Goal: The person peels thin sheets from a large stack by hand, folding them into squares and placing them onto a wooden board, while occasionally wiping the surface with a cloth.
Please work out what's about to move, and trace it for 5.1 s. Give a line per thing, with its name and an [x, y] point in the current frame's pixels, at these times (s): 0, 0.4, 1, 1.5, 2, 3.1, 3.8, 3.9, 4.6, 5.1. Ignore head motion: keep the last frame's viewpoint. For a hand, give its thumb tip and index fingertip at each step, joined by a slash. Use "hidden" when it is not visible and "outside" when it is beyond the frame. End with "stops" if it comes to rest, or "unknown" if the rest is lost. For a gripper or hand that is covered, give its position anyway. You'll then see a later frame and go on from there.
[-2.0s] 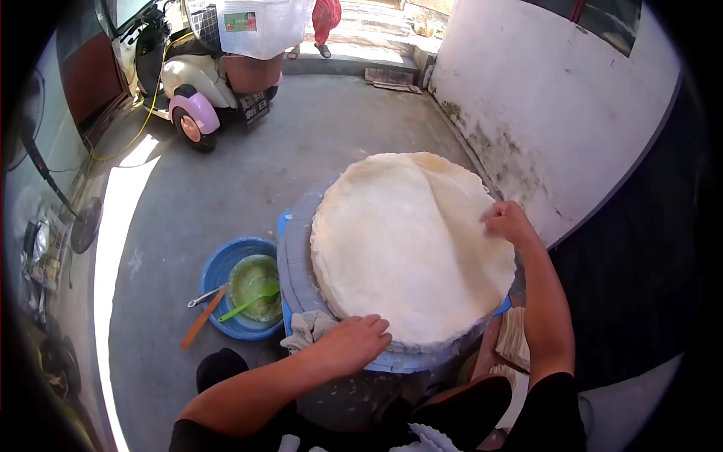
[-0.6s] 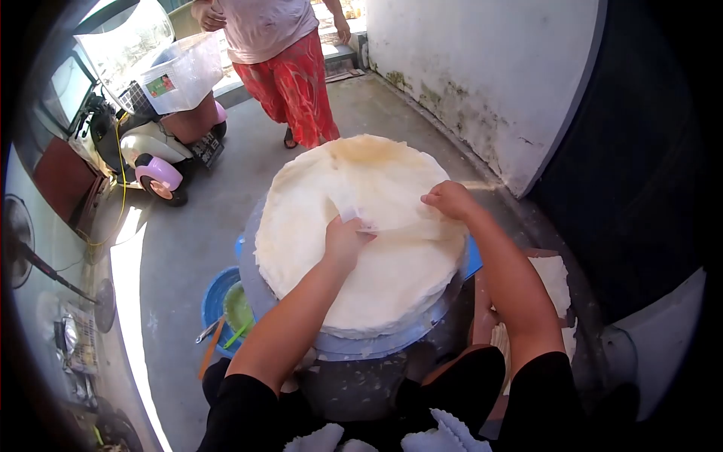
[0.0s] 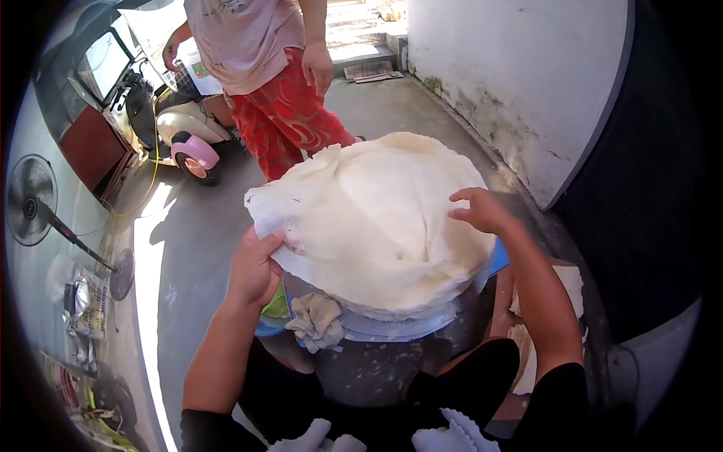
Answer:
thin round pancake sheet: [356, 226] [285, 265] [256, 281] [284, 233] [396, 117] [369, 209] [373, 211] [379, 221] [380, 231] [347, 237]
left hand: [278, 229]/[284, 210] [210, 219]/[220, 194] [172, 143]/[191, 120] [128, 109]/[149, 93] [224, 71]/[240, 60] [274, 213]/[277, 217] [284, 247]/[282, 250] [289, 263]/[286, 262] [429, 298]/[428, 270] [417, 313]/[418, 291]
right hand: [452, 220]/[451, 204] [353, 314]/[360, 249] [335, 304]/[369, 251] [505, 208]/[494, 205] [596, 104]/[580, 97] [433, 170]/[443, 185] [480, 222]/[480, 209] [480, 234]/[482, 218] [474, 223]/[480, 221] [362, 247]/[368, 248]

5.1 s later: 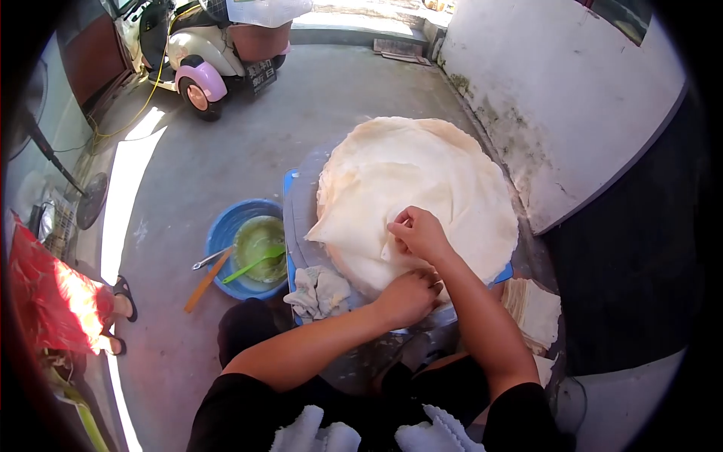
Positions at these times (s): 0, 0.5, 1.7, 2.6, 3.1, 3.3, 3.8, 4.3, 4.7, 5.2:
thin round pancake sheet: [378, 215] [392, 216] [441, 224] [438, 222] [441, 220] [429, 222] [408, 225] [404, 221] [412, 219] [415, 222]
left hand: [434, 309]/[438, 287] [410, 285]/[401, 254] [429, 264]/[415, 256] [418, 230]/[409, 199] [393, 259]/[407, 242] [395, 272]/[402, 248] [420, 292]/[418, 252] stops
right hand: [394, 230]/[398, 231] [421, 215]/[439, 194] [425, 296]/[427, 293] [437, 271]/[431, 261] [441, 253]/[436, 243] [434, 267]/[430, 253] [436, 237]/[447, 221] [435, 232]/[441, 225] [439, 233]/[451, 220] [434, 231]/[445, 233]

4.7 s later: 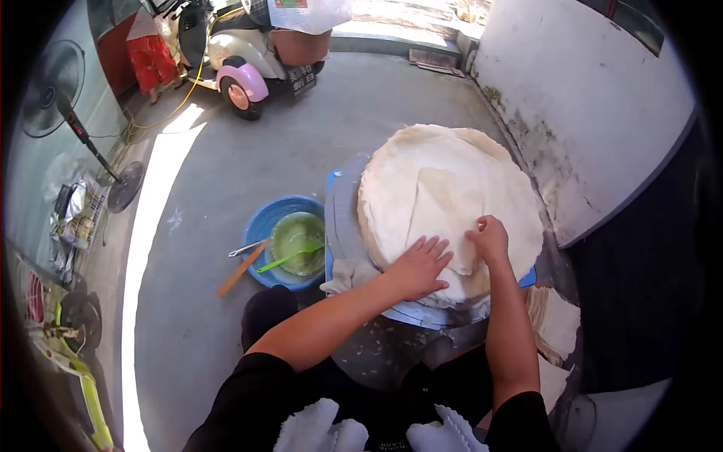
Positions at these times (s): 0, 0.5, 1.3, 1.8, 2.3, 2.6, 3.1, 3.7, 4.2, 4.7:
thin round pancake sheet: [446, 217] [448, 219] [566, 303] [547, 383] [541, 386] [539, 382] [547, 389] stops
thin round pancake sheet: [474, 175] [474, 175] [474, 175] [474, 175] [474, 175] [474, 175] [474, 175] [425, 206] [403, 229] [448, 225]
left hand: [448, 288]/[452, 255] [446, 284]/[451, 253] [431, 237]/[432, 224] [499, 323]/[520, 309] [504, 396]/[514, 388] [504, 394]/[508, 388] [535, 377]/[549, 372] [406, 258]/[406, 251] [398, 250]/[404, 227] [373, 239]/[382, 185]
right hand: [469, 235]/[481, 223] [465, 232]/[475, 235] [585, 298]/[581, 278] [539, 396]/[549, 394] [516, 416]/[524, 413] [539, 388]/[557, 378] [562, 316]/[562, 312] [516, 185]/[522, 182] [467, 186]/[462, 165] [406, 316]/[390, 295]

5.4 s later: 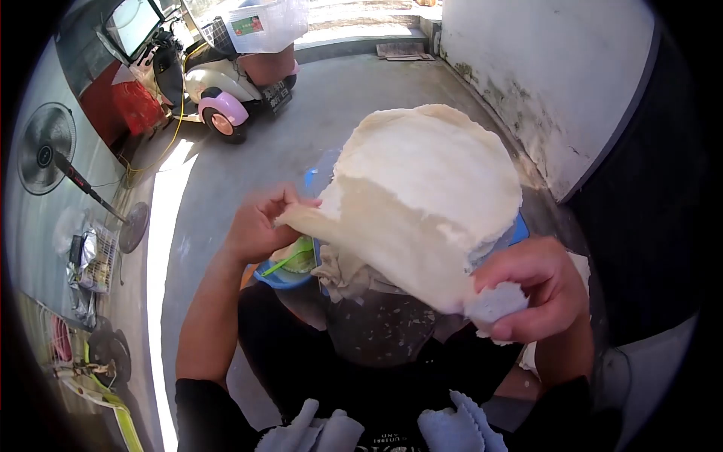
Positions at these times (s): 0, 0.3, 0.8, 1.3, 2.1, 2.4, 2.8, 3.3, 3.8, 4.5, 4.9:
thin round pancake sheet: [401, 232] [459, 151] [442, 145] [450, 121] [409, 183] [395, 196] [398, 181] [396, 183] [414, 152] [421, 183] [415, 181]
left hand: [308, 227]/[292, 217] [297, 90]/[311, 48] [357, 31]/[350, 39] [329, 126]/[336, 115] [344, 257]/[353, 246] [343, 255]/[340, 247] [349, 254]/[347, 248] [347, 246]/[347, 249] [308, 125]/[308, 126] [325, 214]/[316, 204] [435, 236]/[440, 211]
right hand: [494, 336]/[464, 293] [632, 100]/[578, 26] [547, 50]/[545, 42] [552, 186]/[560, 178] [470, 204]/[466, 207] [364, 150]/[356, 149] [469, 170]/[473, 170] [472, 160]/[475, 164] [523, 114]/[519, 116] [520, 208]/[519, 207] [516, 209]/[517, 207]

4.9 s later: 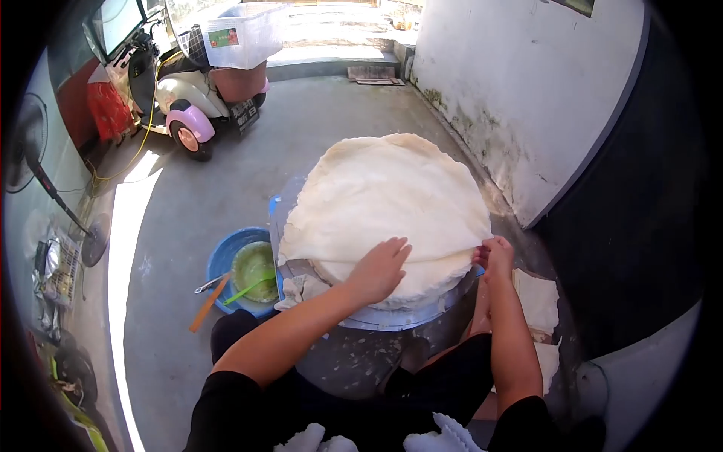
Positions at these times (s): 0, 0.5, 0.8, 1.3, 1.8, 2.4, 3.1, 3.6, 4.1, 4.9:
thin round pancake sheet: [382, 215] [363, 220] [361, 220] [349, 224] [364, 223] [405, 234] [393, 228] [392, 235] [403, 226] [570, 356]
left hand: [402, 272]/[408, 247] [427, 291]/[429, 279] [411, 289]/[406, 255] [322, 264]/[322, 266] [307, 233]/[304, 233] [399, 235]/[396, 226] [384, 216]/[371, 189] [360, 266]/[355, 228] [331, 266]/[331, 241] [364, 285]/[368, 266]
right hand: [484, 242]/[485, 240] [383, 239]/[382, 233] [392, 214]/[399, 197] [367, 242]/[378, 215] [348, 291]/[360, 258] [390, 277]/[391, 268] [404, 258]/[412, 253] [409, 238]/[421, 236] [420, 214]/[416, 206] [557, 369]/[565, 363]

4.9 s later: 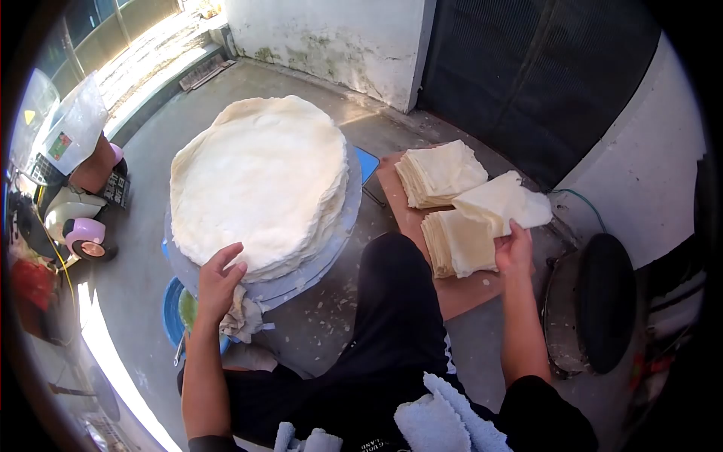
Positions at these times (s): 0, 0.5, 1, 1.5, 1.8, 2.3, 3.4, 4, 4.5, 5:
thin round pancake sheet: [503, 203] [480, 233] [482, 227] stops
thin round pancake sheet: [258, 183] [258, 183] [258, 183] [262, 189] [261, 189] [259, 185] [255, 220] [262, 234] [256, 243] [202, 179]
left hand: [244, 266]/[240, 246] [242, 267]/[237, 249] [246, 271]/[240, 251] [251, 286]/[246, 273] [252, 294]/[247, 272] [248, 292]/[246, 280] [172, 250]/[166, 226] [186, 263]/[185, 238] [188, 278]/[182, 268] [79, 240]/[88, 229]
right hand: [511, 220]/[517, 209] [480, 259]/[484, 251] [390, 168]/[387, 162] [303, 104]/[303, 101] [300, 107]/[301, 106] [289, 113]/[293, 110] [262, 339]/[240, 341] [298, 367]/[270, 372] [323, 375]/[288, 378] outside

